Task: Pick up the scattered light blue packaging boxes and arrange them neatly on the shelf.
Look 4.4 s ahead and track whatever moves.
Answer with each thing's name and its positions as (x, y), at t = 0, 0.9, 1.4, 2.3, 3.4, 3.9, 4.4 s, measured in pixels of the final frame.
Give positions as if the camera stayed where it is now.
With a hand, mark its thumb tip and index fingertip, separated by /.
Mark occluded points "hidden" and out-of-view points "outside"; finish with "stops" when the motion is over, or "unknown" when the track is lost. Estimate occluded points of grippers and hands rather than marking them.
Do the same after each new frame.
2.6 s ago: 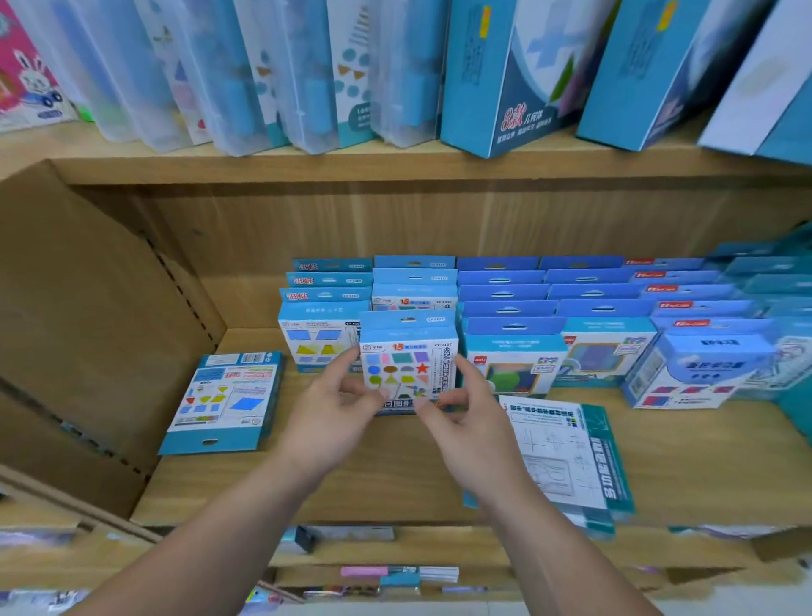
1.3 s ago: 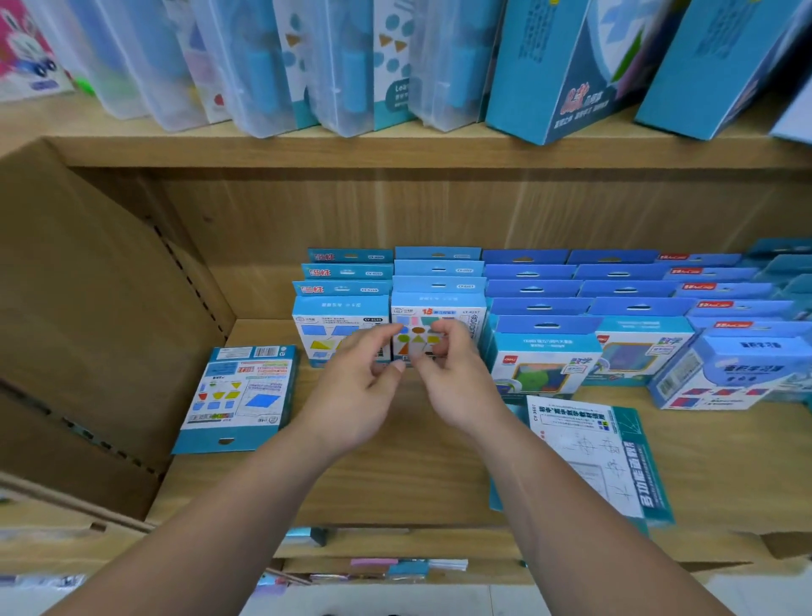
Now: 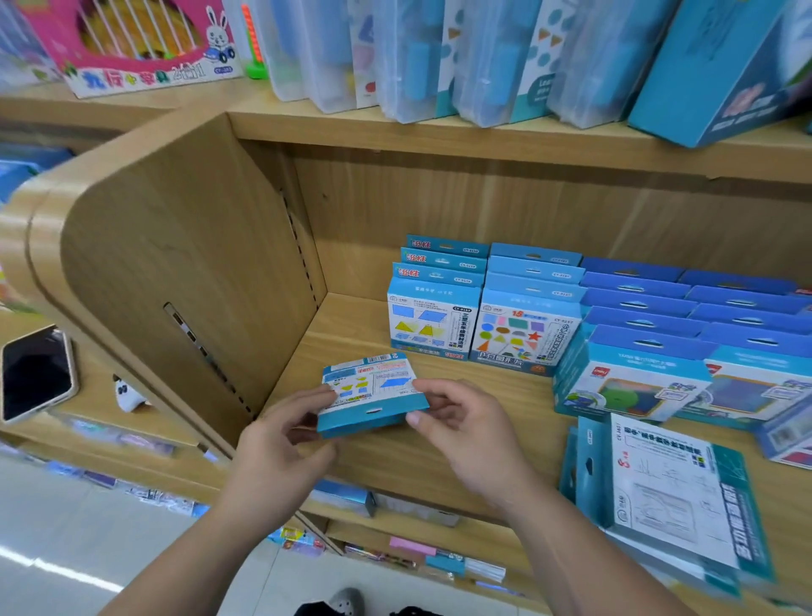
light blue box with yellow and blue shapes: (370, 392) (421, 356) (427, 334) stops
teal and white box with line drawings: (672, 495) (672, 495) (672, 495) (672, 495) (586, 491) (500, 437) (346, 386)
left hand: (335, 445)/(338, 397) (390, 356)/(381, 310) (407, 349)/(393, 303) (446, 391)/(430, 371) (543, 503)/(532, 449) (445, 424)/(441, 380) (306, 374)/(303, 338)
right hand: (408, 416)/(411, 384) (449, 359)/(467, 347) (449, 354)/(467, 349) (524, 379)/(537, 374) (594, 460)/(637, 464) (533, 417)/(553, 415) (382, 390)/(395, 378)

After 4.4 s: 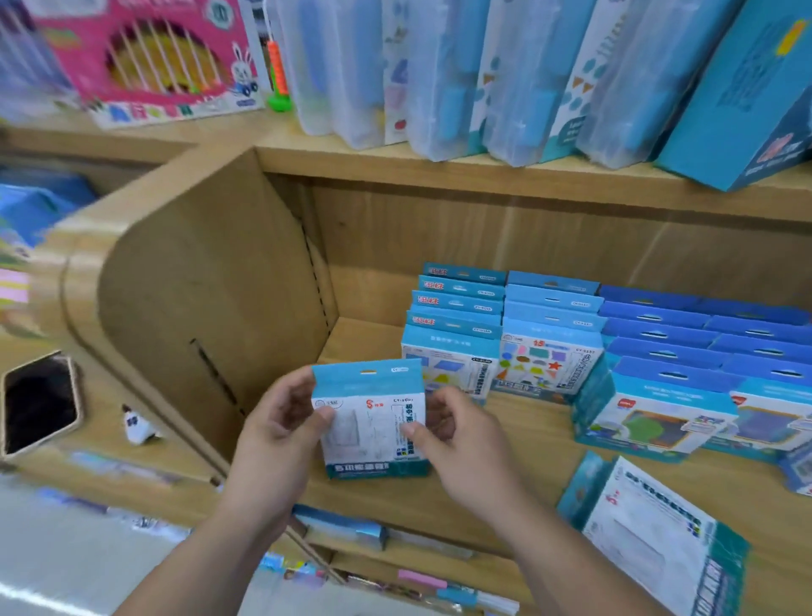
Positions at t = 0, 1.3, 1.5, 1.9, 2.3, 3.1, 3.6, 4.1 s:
teal and white box with line drawings: (370, 420) (376, 302) (377, 293) stops
teal and white box with line drawings: (653, 540) (653, 540) (653, 540) (653, 540) (653, 540) (613, 552) (490, 520) (353, 418)
left hand: (328, 407)/(326, 371) (397, 321)/(331, 291) (393, 310)/(344, 287) (391, 314)/(338, 287) (465, 442)/(451, 430) (559, 540)/(545, 510) (459, 512)/(465, 468) (352, 424)/(305, 374)
right hand: (405, 423)/(418, 411) (441, 408)/(435, 383) (443, 404)/(440, 388) (443, 408)/(440, 390) (558, 465)/(561, 447) (609, 539)/(640, 529) (502, 509)/(506, 483) (392, 441)/(399, 382)

